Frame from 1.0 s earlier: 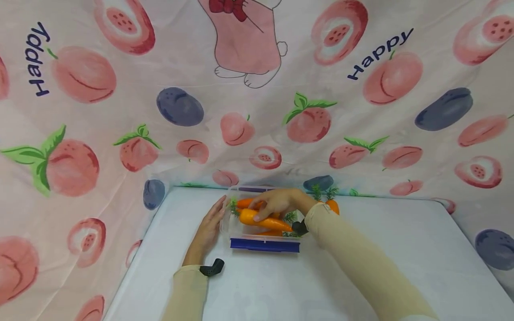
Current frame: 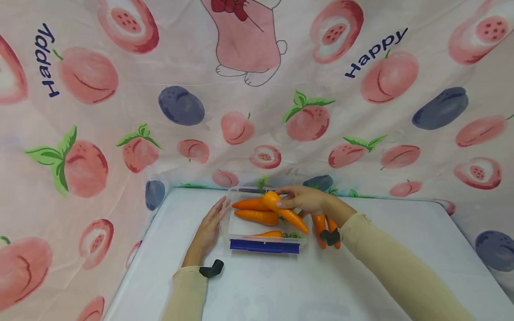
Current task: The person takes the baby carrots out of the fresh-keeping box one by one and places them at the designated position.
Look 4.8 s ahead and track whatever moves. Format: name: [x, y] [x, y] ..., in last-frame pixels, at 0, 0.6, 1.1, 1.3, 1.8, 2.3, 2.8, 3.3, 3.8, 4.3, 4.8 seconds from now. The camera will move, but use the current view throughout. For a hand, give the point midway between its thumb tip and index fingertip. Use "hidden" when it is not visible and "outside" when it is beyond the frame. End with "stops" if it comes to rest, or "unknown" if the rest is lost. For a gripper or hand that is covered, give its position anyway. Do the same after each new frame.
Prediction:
orange toy carrot with green top: [285, 212] [296, 203] [312, 198] [320, 196] [332, 198] [342, 199] [351, 204] [353, 208] [351, 215] [349, 218] [350, 220]
right hand: [276, 199] [291, 188] [309, 181] [318, 180] [332, 182] [342, 185] [352, 191] [354, 195] [352, 203] [351, 207] [350, 208]

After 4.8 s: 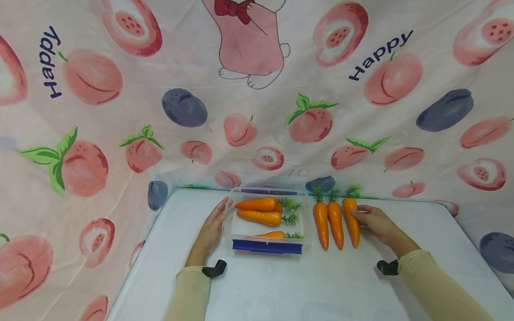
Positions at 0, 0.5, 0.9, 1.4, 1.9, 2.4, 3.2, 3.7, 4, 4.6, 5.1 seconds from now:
right hand: [352, 209] [352, 210] [352, 212] [351, 213] [349, 213] [352, 213] [352, 201] [340, 199] [330, 198] [310, 197] [293, 197]

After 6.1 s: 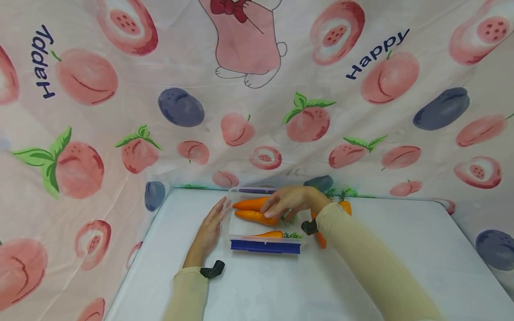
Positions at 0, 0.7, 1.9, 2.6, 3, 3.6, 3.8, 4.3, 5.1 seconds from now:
orange toy carrot with green top: [267, 235] [267, 235] [267, 233] [262, 231] [263, 226] [273, 211] [281, 207] [294, 201] [316, 202]
right hand: [264, 214] [257, 226] [262, 231] [268, 229] [270, 222] [284, 209] [290, 205] [305, 198] [328, 195]

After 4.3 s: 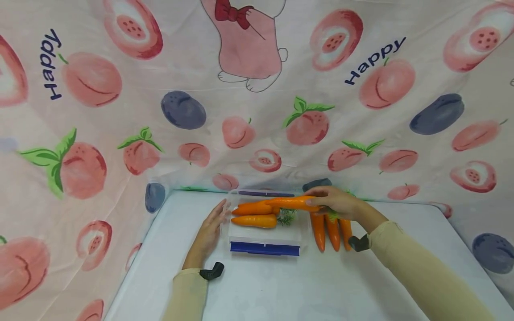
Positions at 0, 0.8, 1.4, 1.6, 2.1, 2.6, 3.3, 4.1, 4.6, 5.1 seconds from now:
orange toy carrot with green top: [293, 203] [315, 204] [330, 204] [335, 206] [350, 210] [360, 220] [363, 224] [358, 224] stops
right hand: [304, 200] [327, 197] [341, 194] [346, 195] [358, 198] [364, 201] [365, 204] [360, 205] stops

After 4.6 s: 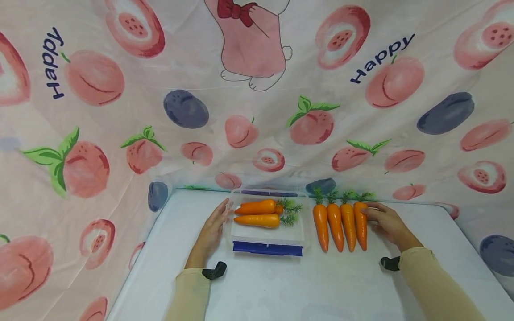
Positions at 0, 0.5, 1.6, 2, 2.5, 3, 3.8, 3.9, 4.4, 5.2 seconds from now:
right hand: [363, 205] [363, 206] [363, 208] [368, 212] [364, 213] [366, 214] [350, 204] [348, 203] [335, 197] [308, 192]

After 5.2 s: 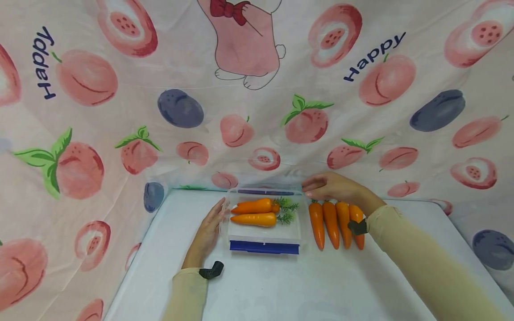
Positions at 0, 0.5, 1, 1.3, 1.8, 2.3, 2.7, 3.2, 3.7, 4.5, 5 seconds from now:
orange toy carrot with green top: [254, 206] [254, 206] [254, 206] [254, 206] [254, 206] [253, 210] [252, 213] [250, 217] [250, 212] [260, 206] [269, 200]
right hand: [304, 190] [290, 190] [275, 193] [268, 194] [262, 197] [257, 205] [258, 211] [258, 214] [259, 209] [271, 201] [280, 197]

